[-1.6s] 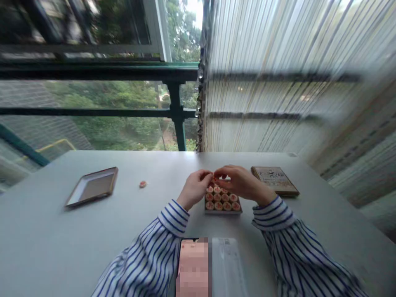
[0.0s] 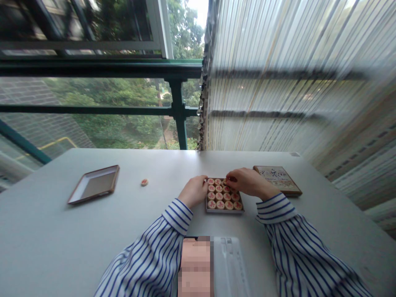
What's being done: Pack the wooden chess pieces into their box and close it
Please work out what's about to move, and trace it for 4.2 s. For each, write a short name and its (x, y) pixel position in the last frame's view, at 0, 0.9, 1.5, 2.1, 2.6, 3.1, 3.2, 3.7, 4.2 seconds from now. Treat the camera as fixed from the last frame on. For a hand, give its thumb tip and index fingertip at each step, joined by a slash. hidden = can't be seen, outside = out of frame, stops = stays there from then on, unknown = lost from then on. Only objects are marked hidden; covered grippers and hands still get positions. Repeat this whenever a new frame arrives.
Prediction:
right hand: (228, 182)/(229, 183) (229, 182)/(227, 183) (229, 181)/(225, 182) (229, 182)/(225, 183) (229, 182)/(225, 183) (231, 180)/(227, 180) (233, 177)/(229, 177) (236, 179)/(233, 178) (236, 179)/(233, 182)

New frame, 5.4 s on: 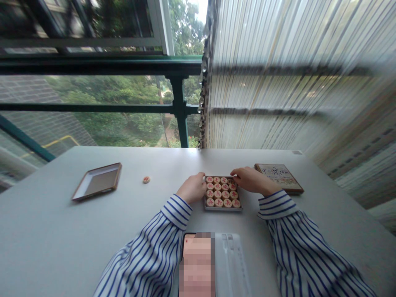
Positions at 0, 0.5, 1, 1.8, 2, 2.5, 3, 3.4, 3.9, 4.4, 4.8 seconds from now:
round wooden chess piece: (146, 179) (146, 179) (146, 179) (146, 179) (146, 179) (146, 180) (144, 179) (148, 177) (155, 180) (176, 178) (195, 171)
left hand: (204, 182)/(206, 176) (202, 177)/(201, 178) (182, 179)/(183, 182) (154, 183)/(155, 185) (147, 178)/(150, 178) (148, 181)/(146, 175) (147, 178)/(147, 174) (149, 177)/(149, 172) (157, 181)/(154, 175) (177, 181)/(175, 173) (197, 174)/(194, 162)
right hand: (235, 178)/(231, 177) (228, 172)/(226, 171) (221, 175)/(221, 177) (191, 190)/(191, 193) (179, 185)/(180, 190) (164, 179)/(165, 183) (165, 181)/(164, 182) (168, 179)/(168, 180) (183, 177)/(181, 175) (208, 175)/(203, 172) (221, 171)/(216, 171)

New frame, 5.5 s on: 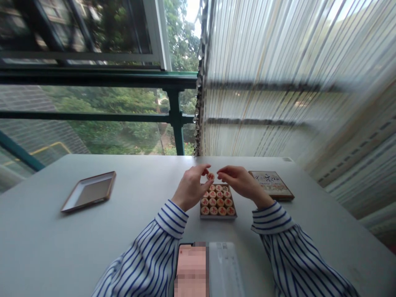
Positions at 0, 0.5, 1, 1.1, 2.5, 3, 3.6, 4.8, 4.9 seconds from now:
left hand: (212, 181)/(211, 166) (216, 183)/(216, 170) (216, 179)/(213, 173) (216, 180)/(214, 173) (213, 175)/(213, 172) (213, 177)/(213, 172) (216, 179)/(214, 172) (214, 177)/(214, 175) (214, 177)/(214, 176)
right hand: (219, 174)/(216, 176) (216, 176)/(213, 177) (218, 174)/(215, 173) (218, 174)/(215, 173) (215, 176)/(213, 174) (216, 175)/(213, 174) (216, 174)/(214, 172) (213, 179)/(213, 177) (213, 178)/(214, 177)

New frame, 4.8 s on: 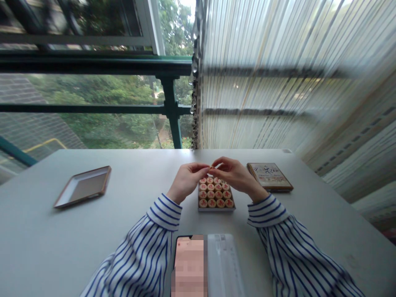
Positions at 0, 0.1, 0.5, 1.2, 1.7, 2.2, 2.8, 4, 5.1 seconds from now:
round wooden chess piece: (211, 169) (211, 169) (211, 170) (211, 170) (211, 171) (212, 171) (222, 172) (224, 179) (225, 180)
left hand: (212, 169)/(212, 168) (212, 170)/(212, 169) (212, 169)/(212, 168) (210, 166)/(209, 169) (212, 169)/(211, 170) (209, 169)/(209, 171) (200, 175)/(201, 172) (200, 179)/(202, 179) (202, 180)/(203, 181)
right hand: (211, 172)/(211, 169) (211, 171)/(212, 169) (213, 168)/(211, 169) (212, 174)/(207, 169) (213, 175)/(209, 172) (214, 175)/(211, 172) (223, 174)/(222, 174) (224, 180)/(224, 181) (228, 180)/(224, 181)

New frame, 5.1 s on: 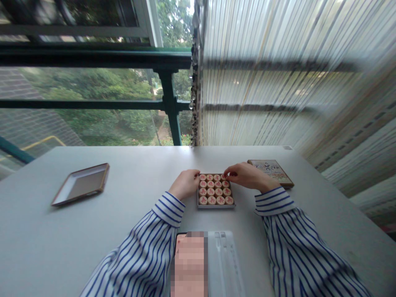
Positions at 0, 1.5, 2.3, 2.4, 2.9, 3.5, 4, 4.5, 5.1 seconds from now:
left hand: (202, 176)/(203, 178) (202, 176)/(203, 177) (201, 176)/(202, 175) (201, 177)/(202, 175) (201, 176)/(202, 176) (202, 177)/(204, 175) (201, 177)/(204, 176) (201, 176)/(204, 176) (195, 178)/(195, 173)
right hand: (228, 177)/(224, 178) (228, 178)/(225, 178) (228, 178)/(224, 178) (227, 177)/(224, 178) (228, 178)/(224, 178) (223, 176)/(220, 173) (219, 177)/(216, 177) (220, 177)/(216, 177) (228, 175)/(224, 170)

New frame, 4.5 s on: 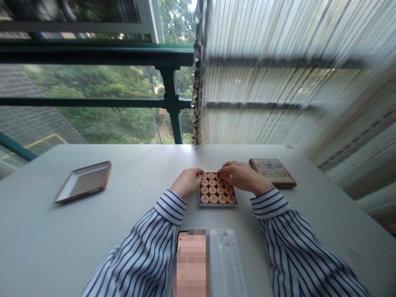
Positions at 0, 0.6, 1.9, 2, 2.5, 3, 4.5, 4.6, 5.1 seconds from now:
open square box of chess pieces: (217, 189) (217, 189) (212, 189) (211, 188) stops
left hand: (203, 175)/(206, 175) (196, 177)/(196, 172) (196, 205)/(199, 188) (195, 205)/(198, 188) (194, 205)/(193, 187) (157, 197)/(158, 187) (57, 198)/(63, 191) (57, 197)/(65, 189) (60, 198)/(67, 189)
right hand: (221, 176)/(217, 175) (230, 174)/(226, 169) (229, 205)/(225, 186) (228, 205)/(225, 186) (227, 206)/(226, 184) (203, 186)/(202, 177) (108, 183)/(114, 187) (107, 182)/(111, 188) (107, 182)/(106, 189)

